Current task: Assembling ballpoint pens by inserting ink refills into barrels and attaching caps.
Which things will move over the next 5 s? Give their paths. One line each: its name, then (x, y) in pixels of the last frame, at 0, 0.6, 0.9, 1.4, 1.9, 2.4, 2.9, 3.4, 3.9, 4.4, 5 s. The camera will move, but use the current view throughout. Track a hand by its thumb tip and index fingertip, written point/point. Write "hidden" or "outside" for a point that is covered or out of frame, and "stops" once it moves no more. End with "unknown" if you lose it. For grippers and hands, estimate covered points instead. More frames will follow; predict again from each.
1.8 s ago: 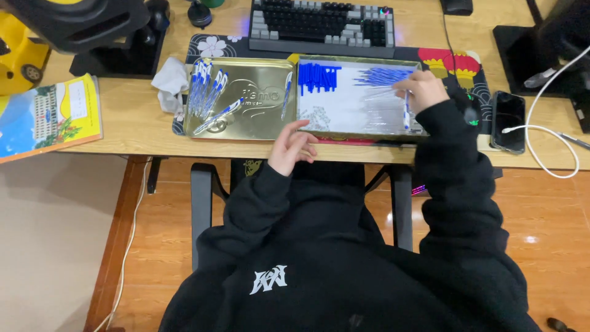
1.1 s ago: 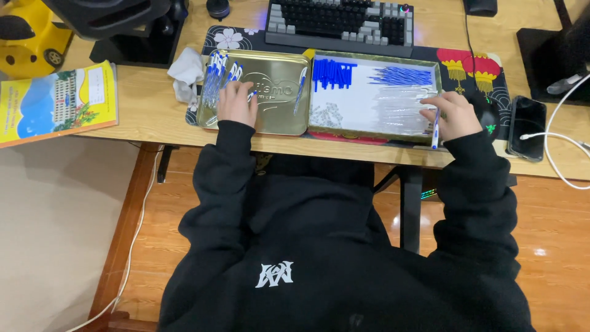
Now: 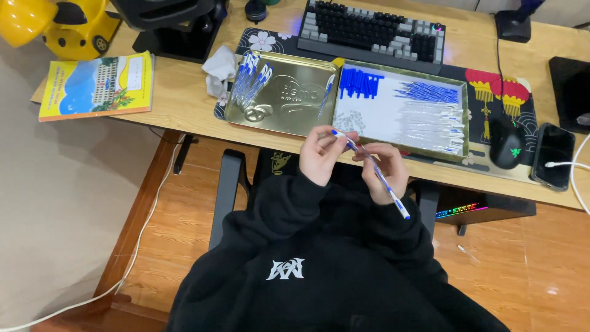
blue and white ballpoint pen: (387, 187) (381, 181) (380, 181) (382, 186) (430, 157) (367, 110) (372, 109) (374, 175) (382, 153) (416, 122) (413, 133)
clear-barrel ballpoint pen: (348, 141) (348, 143) (346, 143) (347, 157) (350, 145) (344, 137) (343, 134) (356, 147) (368, 108) (408, 69) (409, 100)
blue pen end plug: (335, 132) (332, 135) (330, 136) (362, 156) (403, 123) (364, 82) hidden hidden hidden hidden hidden
left hand: (345, 138)/(337, 129) (345, 139)/(342, 129) (345, 141)/(344, 131) (363, 158)/(358, 149) (355, 147)/(359, 142) (348, 139)/(352, 135) (344, 137)/(349, 128) (330, 133)/(335, 132) (350, 146)/(354, 138) stops
right hand: (365, 157)/(367, 149) (353, 150)/(356, 146) (354, 151)/(355, 147) (362, 155)/(362, 149) (408, 117)/(412, 118) (361, 82)/(363, 80) (361, 85)/(359, 80) (349, 148)/(352, 133) (360, 125)/(365, 120) (387, 91)/(393, 86) (391, 106)/(380, 98)

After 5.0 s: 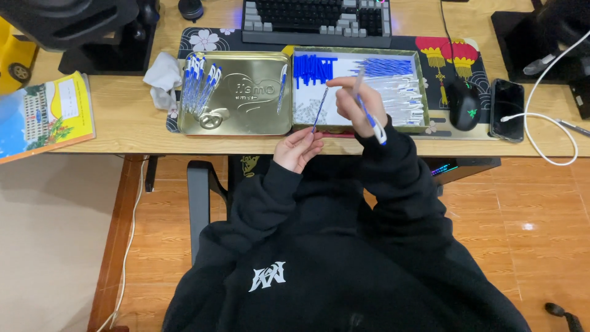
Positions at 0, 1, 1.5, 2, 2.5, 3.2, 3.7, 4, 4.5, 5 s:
blue and white ballpoint pen: (369, 116) (337, 115) (337, 129) (391, 83) (412, 126) (420, 128) (443, 130) (451, 154) (428, 158) (387, 175)
clear-barrel ballpoint pen: (358, 83) (323, 101) (309, 108) (356, 111) (395, 113) (398, 116) hidden hidden hidden hidden
clear-barrel ballpoint pen: hidden hidden hidden hidden hidden (208, 91) (208, 91) (205, 88) (224, 89) (338, 156)
blue ink refill: (321, 108) (289, 101) (306, 104) (372, 71) hidden hidden hidden hidden hidden hidden
left hand: (311, 136)/(314, 129) (289, 123)/(289, 119) (306, 130)/(310, 124) (302, 129)/(308, 123) (297, 130)/(303, 123) (293, 129)/(298, 123) (198, 110)/(199, 106) (205, 109)/(202, 105) (215, 108)/(212, 108) (328, 163)/(332, 154)
right hand: (342, 92)/(330, 86) (324, 118)/(327, 116) (302, 109)/(303, 106) (391, 70)/(390, 66) (400, 117)/(400, 110) (408, 119)/(407, 111) (429, 98)/(419, 98) (444, 109)/(422, 109) (418, 115)/(397, 119) (356, 144)/(354, 147)

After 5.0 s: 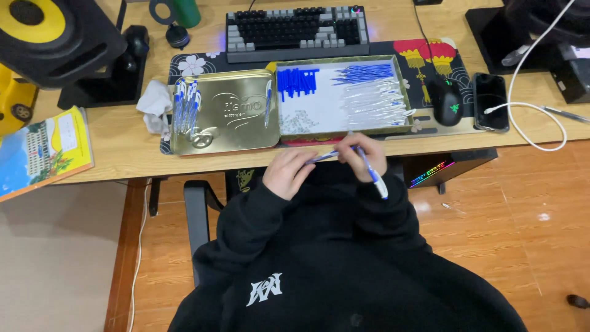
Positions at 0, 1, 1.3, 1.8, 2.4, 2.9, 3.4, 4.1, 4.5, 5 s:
blue and white ballpoint pen: (371, 170) (350, 169) (362, 176) (340, 175) (339, 174) (361, 174) (310, 92) (304, 83) (304, 158) (324, 134)
clear-barrel ballpoint pen: (323, 157) (316, 154) (299, 149) (298, 150) (296, 155) (303, 155) (259, 131) (261, 146) (286, 149) (295, 100)
blue pen end plug: hidden (321, 147) (276, 137) (280, 145) (302, 153) (328, 156) (303, 80) (300, 77) hidden hidden
left hand: (314, 164)/(317, 155) (314, 159)/(315, 149) (292, 147)/(282, 131) (294, 150)/(288, 139) (306, 155)/(300, 148) (302, 153)/(307, 148) (259, 134)/(260, 122) (253, 135)/(248, 119) (269, 135)/(275, 133) (294, 145)/(298, 139)
right hand: (337, 143)/(336, 146) (317, 150)/(315, 142) (335, 142)/(317, 137) (304, 155)/(307, 148) (320, 151)/(313, 143) (342, 159)/(338, 155) (302, 77)/(301, 72) (302, 72)/(294, 67) (281, 148)/(273, 136) (285, 119)/(289, 108)

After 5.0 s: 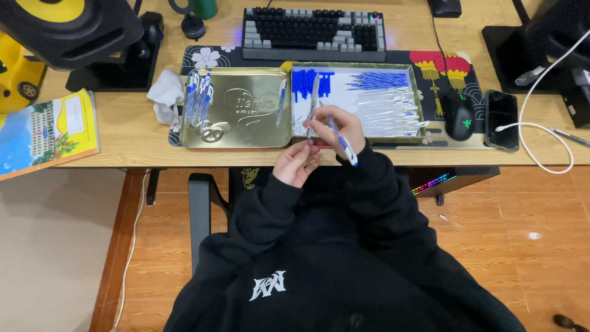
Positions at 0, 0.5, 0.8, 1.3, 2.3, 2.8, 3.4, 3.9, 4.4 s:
blue and white ballpoint pen: (342, 141) (381, 93) (360, 119) (338, 126) (382, 80) (412, 111) (405, 113) (402, 113) (402, 130)
clear-barrel ballpoint pen: (313, 103) (376, 51) (315, 87) hidden hidden (391, 106) hidden hidden hidden
blue ink refill: hidden (313, 123) (315, 125) (304, 118) (365, 76) hidden hidden hidden hidden
left hand: (308, 148)/(311, 143) (308, 148)/(312, 142) (308, 147)/(311, 142) (301, 142)/(301, 137) (307, 145)/(317, 148) (279, 134)/(286, 132) (212, 116)/(205, 110) (213, 118)/(204, 111) (206, 118)/(201, 117)
right hand: (304, 123)/(309, 112) (354, 76)/(353, 80) (313, 100)/(315, 101) (320, 131)/(323, 131) (374, 76)/(379, 71) (394, 109)/(398, 100) (388, 108)/(388, 103) (388, 106)/(388, 101) (379, 111)/(376, 107)

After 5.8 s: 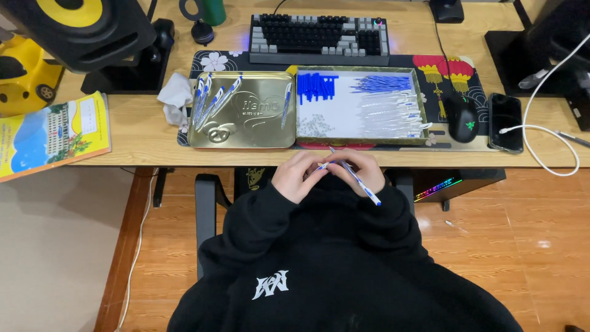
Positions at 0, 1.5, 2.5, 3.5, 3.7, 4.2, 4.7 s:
blue and white ballpoint pen: (358, 180) (362, 175) (361, 174) (386, 157) (373, 111) (329, 87) (337, 124)
clear-barrel ballpoint pen: (321, 167) (317, 149) (323, 159) (279, 146) (268, 142) (272, 142) (277, 144)
blue pen end plug: hidden (301, 141) (333, 156) (348, 133) (345, 94) (326, 80) hidden
left hand: (327, 171)/(325, 162) (313, 148)/(309, 135) (333, 161)/(330, 151) (307, 143)/(301, 136) (293, 133)/(287, 130) (296, 135)/(291, 132) (303, 140)/(299, 136)
right hand: (327, 165)/(325, 159) (332, 153)/(328, 152) (342, 154)/(335, 143) (359, 134)/(358, 139) (352, 98)/(355, 95) (329, 83)/(330, 78) (309, 113)/(313, 125)

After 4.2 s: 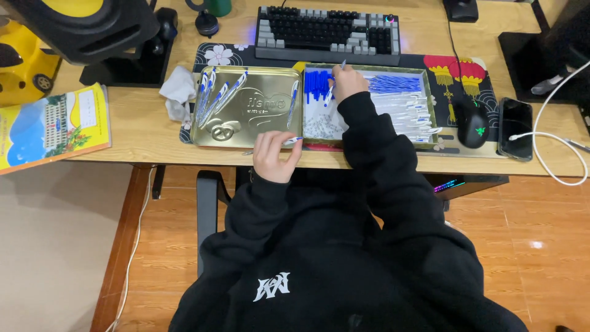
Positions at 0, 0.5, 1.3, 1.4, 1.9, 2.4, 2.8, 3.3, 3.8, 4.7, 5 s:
blue and white ballpoint pen: (333, 87) (341, 128) (399, 142) (427, 125) (427, 88) (403, 97) (395, 102) (389, 124) (396, 129) (417, 127) (419, 129)
clear-barrel ballpoint pen: (275, 146) (280, 148) (281, 149) (278, 150) (290, 120) (294, 96) (295, 92) (356, 110) (390, 118) (400, 120) (402, 121)
blue ink refill: hidden hidden (340, 135) (368, 112) (396, 77) hidden hidden hidden hidden hidden hidden
left hand: (299, 139)/(294, 136) (307, 143)/(302, 140) (311, 146)/(306, 144) (309, 143)/(304, 143) (314, 134)/(311, 132) (313, 123)/(312, 117) (311, 129)/(308, 121) (353, 120)/(352, 115) (276, 97)/(272, 78) (231, 92)/(217, 88) (230, 94)/(217, 88)
right hand: (334, 82)/(335, 77) (313, 116)/(316, 127) (368, 125)/(370, 127) (392, 108)/(395, 112) (415, 78)/(418, 79) (386, 80)/(385, 80) (377, 87)/(377, 85) (363, 105)/(357, 106) (379, 124)/(384, 115) (401, 119)/(401, 117) (405, 118)/(405, 115)

